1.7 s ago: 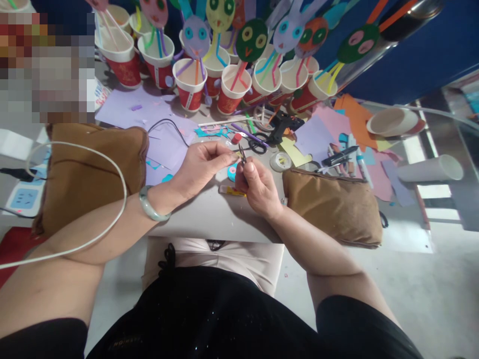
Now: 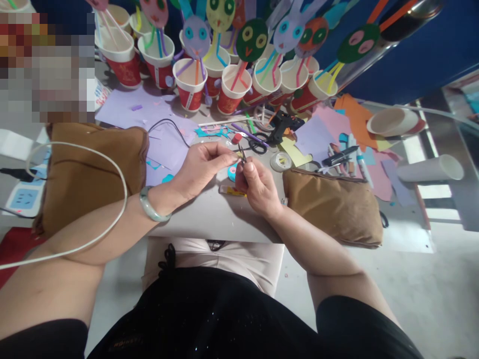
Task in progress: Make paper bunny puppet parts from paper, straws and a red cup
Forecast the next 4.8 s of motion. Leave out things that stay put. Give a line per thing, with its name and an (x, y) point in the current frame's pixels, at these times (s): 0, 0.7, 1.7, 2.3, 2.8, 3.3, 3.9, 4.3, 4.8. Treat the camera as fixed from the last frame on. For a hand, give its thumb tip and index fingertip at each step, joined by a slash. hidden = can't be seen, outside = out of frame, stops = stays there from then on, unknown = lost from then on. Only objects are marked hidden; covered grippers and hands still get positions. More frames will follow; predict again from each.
small purple scissors: (243, 161) (242, 160) (262, 154) (261, 153) (260, 154) (267, 147) (253, 160) (251, 161) (250, 164)
small yellow paper piece: (239, 156) (239, 156) (241, 165) (240, 165) (239, 165) (231, 151) (235, 160) (234, 160) (235, 164)
left hand: (241, 156)/(233, 162) (241, 156)/(232, 162) (246, 163)/(234, 168) (249, 163)/(235, 167) (243, 167)/(237, 166) (237, 151)/(226, 156) (241, 158)/(233, 163) (235, 155)/(232, 164) (232, 165)/(234, 166)
right hand: (246, 161)/(241, 177) (245, 159)/(242, 179) (243, 161)/(239, 162) (243, 160)/(247, 169) (242, 159)/(247, 169) (252, 152)/(252, 163) (232, 161)/(238, 163) (237, 162)/(240, 166) (235, 167)/(239, 170)

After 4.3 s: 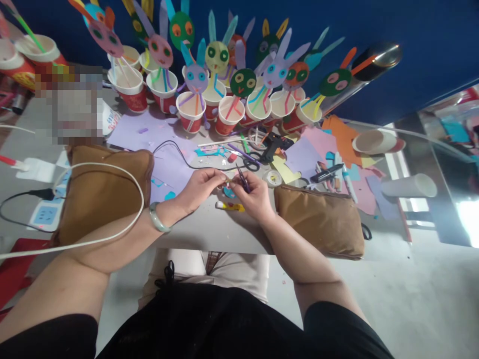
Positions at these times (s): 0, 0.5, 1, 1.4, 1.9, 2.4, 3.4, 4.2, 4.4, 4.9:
left hand: (229, 177)/(227, 184) (227, 185)/(229, 185) (228, 182)/(226, 185) (228, 184)/(228, 185) (226, 179)/(228, 186) (233, 182)/(227, 184) (230, 178)/(231, 187) (229, 181)/(227, 188) (233, 187)/(230, 187) (234, 184)/(230, 187)

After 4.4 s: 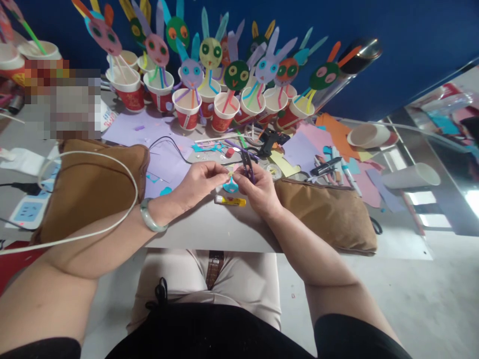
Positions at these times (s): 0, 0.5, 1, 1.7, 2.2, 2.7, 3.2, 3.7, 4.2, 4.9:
left hand: (232, 175)/(229, 177) (232, 173)/(228, 177) (227, 168)/(228, 177) (234, 175)/(229, 179) (227, 174)/(229, 178) (232, 173)/(229, 176) (226, 168)/(228, 178) (234, 175)/(236, 174) (237, 177)/(234, 177) (239, 175)/(232, 177)

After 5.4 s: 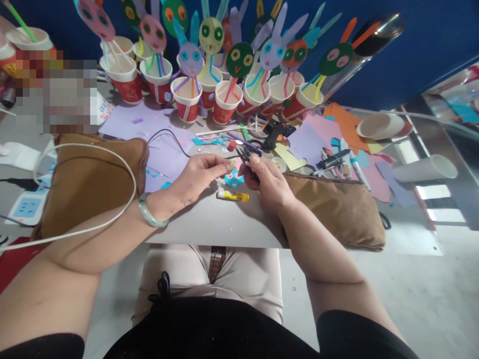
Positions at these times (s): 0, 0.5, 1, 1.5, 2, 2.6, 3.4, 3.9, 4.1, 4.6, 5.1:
small purple scissors: (245, 160) (237, 166) (236, 167) (235, 165) (252, 163) (252, 162) (236, 189) (257, 160) (254, 162) (254, 163) (253, 159)
left hand: (242, 164)/(233, 168) (236, 166)/(232, 169) (237, 166)/(231, 170) (238, 166)/(231, 171) (239, 164)/(234, 172) (234, 168)/(231, 174) (233, 166)/(229, 178) (234, 166)/(231, 174) (239, 167)/(231, 175) (231, 165)/(230, 175) (238, 166)/(232, 171)
right hand: (251, 153)/(241, 174) (243, 160)/(239, 182) (241, 161)/(240, 182) (239, 163)/(241, 180) (230, 170)/(240, 170) (233, 169)/(244, 175) (242, 178)/(233, 176) (247, 167)/(243, 169) (239, 169)/(241, 173) (236, 170)/(241, 173) (239, 166)/(245, 174)

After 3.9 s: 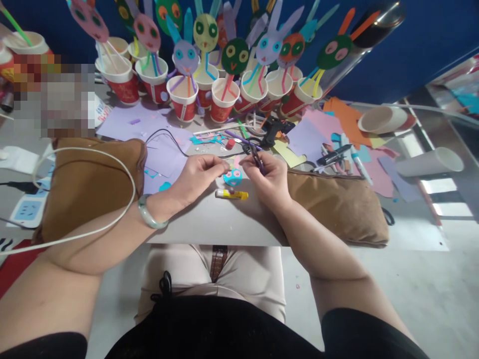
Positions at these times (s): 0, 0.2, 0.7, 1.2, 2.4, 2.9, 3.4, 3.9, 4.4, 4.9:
small purple scissors: (254, 158) (251, 160) (251, 161) (251, 156) (234, 162) stops
right hand: (245, 165)/(241, 168) (237, 167)/(239, 171) (233, 168)/(239, 171) (236, 164)/(243, 172) (238, 160)/(234, 179) stops

